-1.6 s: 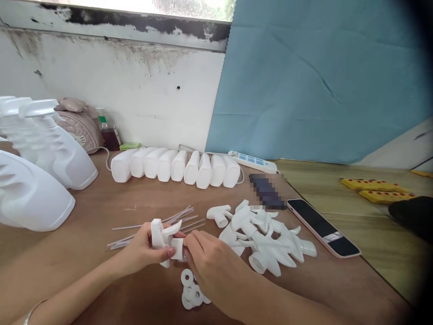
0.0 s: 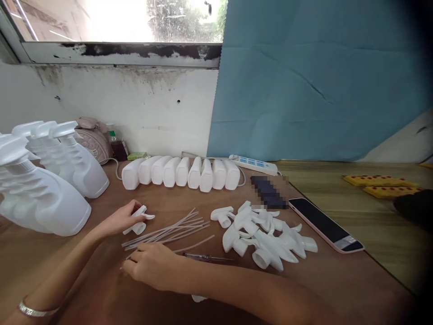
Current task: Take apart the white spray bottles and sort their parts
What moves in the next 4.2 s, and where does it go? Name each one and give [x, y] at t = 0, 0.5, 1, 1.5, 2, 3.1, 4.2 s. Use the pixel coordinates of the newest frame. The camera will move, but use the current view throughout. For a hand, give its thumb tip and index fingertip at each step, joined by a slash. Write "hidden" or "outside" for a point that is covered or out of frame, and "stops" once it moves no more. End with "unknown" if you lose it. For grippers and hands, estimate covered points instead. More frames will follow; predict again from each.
thin white dip tube: [177, 252] [165, 259] [165, 259] [165, 259] [165, 259] [165, 259] hidden
left hand: [148, 215]/[143, 210] [131, 189]/[127, 186] [143, 172]/[132, 155] [150, 174]/[145, 159] [152, 171]/[147, 164] [172, 181]/[171, 159] [181, 259]/[186, 221]
right hand: [134, 269]/[133, 269] [187, 204]/[183, 200] [218, 188]/[229, 158] [209, 185]/[213, 164] [213, 184]/[214, 167] [213, 180]/[216, 166] [213, 242]/[210, 232]

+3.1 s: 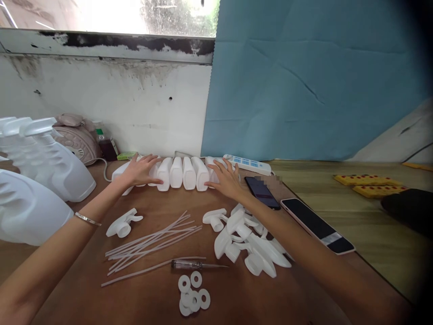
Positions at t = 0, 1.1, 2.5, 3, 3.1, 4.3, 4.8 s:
white trigger spray head: [122, 224] [122, 224] [122, 224] [122, 224] [122, 224] [166, 226] [194, 254]
clear-handled screwdriver: [195, 265] [195, 265] [195, 265] [195, 265] [195, 265] [209, 251] [239, 276]
bunch of thin white dip tubes: [150, 243] [151, 250] [136, 260] [137, 260] [138, 259] [139, 254] [139, 254]
left hand: [163, 182]/[162, 160] [169, 268]/[175, 226] [164, 256]/[169, 231] [165, 256]/[168, 235] [164, 255]/[167, 235] [168, 237]/[168, 225] [196, 263]/[199, 249]
right hand: [206, 182]/[208, 167] [203, 249]/[201, 237] [182, 221]/[180, 213] [186, 223]/[184, 216] [192, 224]/[192, 216] [209, 252]/[204, 247] [234, 277]/[252, 270]

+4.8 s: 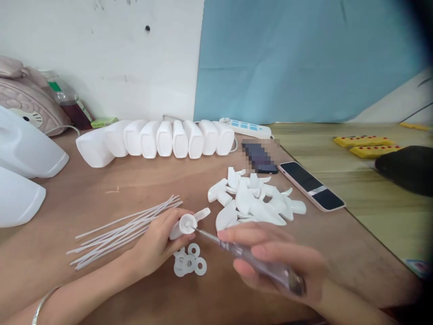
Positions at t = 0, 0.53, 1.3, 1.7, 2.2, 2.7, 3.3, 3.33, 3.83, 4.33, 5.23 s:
white trigger spray head: [187, 224] [188, 224] [191, 224] [190, 226] [186, 222] [184, 227] [174, 214] [173, 214] [210, 178] [212, 184] [214, 189]
clear-handled screwdriver: [247, 257] [224, 254] [228, 214] [220, 201] [219, 200] [214, 206] [226, 207] [227, 209] [207, 287] [194, 261] [225, 258]
white ring washer: hidden hidden hidden hidden hidden hidden [204, 237] [201, 239] hidden hidden outside
left hand: [190, 232]/[193, 218] [189, 232]/[194, 217] [187, 232]/[198, 219] [187, 231]/[196, 220] [187, 231]/[193, 220] [186, 237]/[190, 221] [176, 222]/[178, 209] [175, 221]/[177, 208] [213, 182]/[207, 180] [218, 191]/[213, 178] unknown
right hand: [237, 253]/[260, 243] [209, 245]/[224, 251] [229, 209]/[237, 207] [226, 188]/[230, 193] [223, 187]/[226, 193] [219, 194]/[223, 199] [234, 194]/[235, 200] [232, 197]/[234, 203] outside [209, 300]/[208, 317] unknown

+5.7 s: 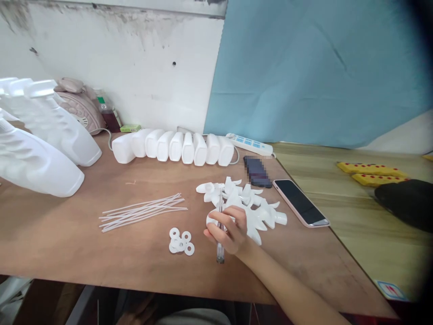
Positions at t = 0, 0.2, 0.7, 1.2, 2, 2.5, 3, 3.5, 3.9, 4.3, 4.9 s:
clear-handled screwdriver: [221, 227] [213, 233] [193, 224] [190, 225] [193, 237] stops
white ring washer: [152, 291] [154, 282] [157, 254] stops
white plastic bottle: [46, 169] [46, 169] [46, 169] [38, 165] [95, 166] [178, 189] [173, 216] [166, 214] [50, 193] [86, 154] [108, 147]
white trigger spray head: hidden hidden outside outside [87, 98] [267, 166] [268, 159] [262, 165] [310, 148] [299, 149] [281, 150]
thin white dip tube: hidden hidden hidden hidden hidden hidden hidden hidden [207, 168] [196, 181] [186, 191]
right hand: [207, 224]/[211, 230] [200, 232]/[202, 234] [192, 229]/[187, 228] [192, 230]/[185, 227] [191, 220]/[191, 191] [246, 153]/[242, 163] [251, 152]/[247, 166] [254, 151]/[237, 168] [333, 124]/[294, 143] [312, 130]/[276, 151] [288, 132]/[262, 153]

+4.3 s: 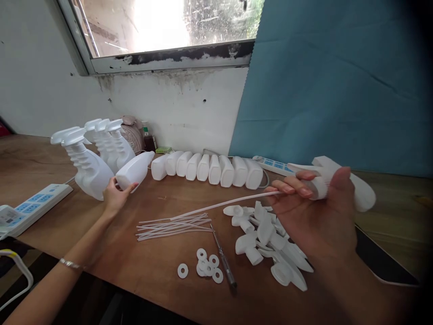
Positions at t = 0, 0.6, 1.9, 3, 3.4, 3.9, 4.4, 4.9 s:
clear-handled screwdriver: [224, 259] [224, 259] [224, 259] [224, 259] [224, 259] [224, 259] [226, 255] [225, 218]
white plastic bottle: [134, 172] [148, 166] stops
white trigger spray head: [337, 181] [317, 181] [220, 202] [152, 172] [153, 170] [185, 194] [204, 217] [208, 216]
thin white dip tube: [230, 202] [220, 211] hidden [195, 215] hidden hidden hidden hidden
left hand: [136, 184]/[122, 179] [153, 172]/[143, 168] unknown
right hand: [347, 165]/[312, 181] [322, 165]/[296, 182] [231, 210]/[224, 207] [161, 220]/[162, 226] [151, 230]/[145, 228] [197, 234]/[197, 236] [225, 248]/[228, 252] [231, 230]/[230, 229]

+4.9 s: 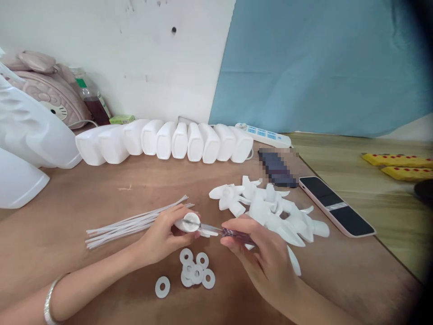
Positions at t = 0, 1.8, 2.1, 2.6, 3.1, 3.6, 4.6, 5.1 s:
clear-handled screwdriver: [227, 233] [237, 260] [239, 252] [233, 224] [234, 251] [242, 228] [248, 248] [245, 226]
white trigger spray head: [191, 224] [171, 240] [172, 239] [168, 241] [174, 237] stops
left hand: [198, 231]/[201, 224] [188, 212]/[183, 228] [187, 211]/[183, 227] [183, 210]/[182, 226] [187, 211]/[182, 224] [187, 215]/[183, 222] [186, 219]/[185, 227] [188, 218]/[185, 227]
right hand: [228, 234]/[227, 232] [227, 266]/[238, 263] [231, 258]/[241, 254] [239, 226]/[242, 224] [227, 254]/[238, 254] [235, 236]/[243, 237] [238, 258]/[243, 257] [238, 232]/[243, 232]

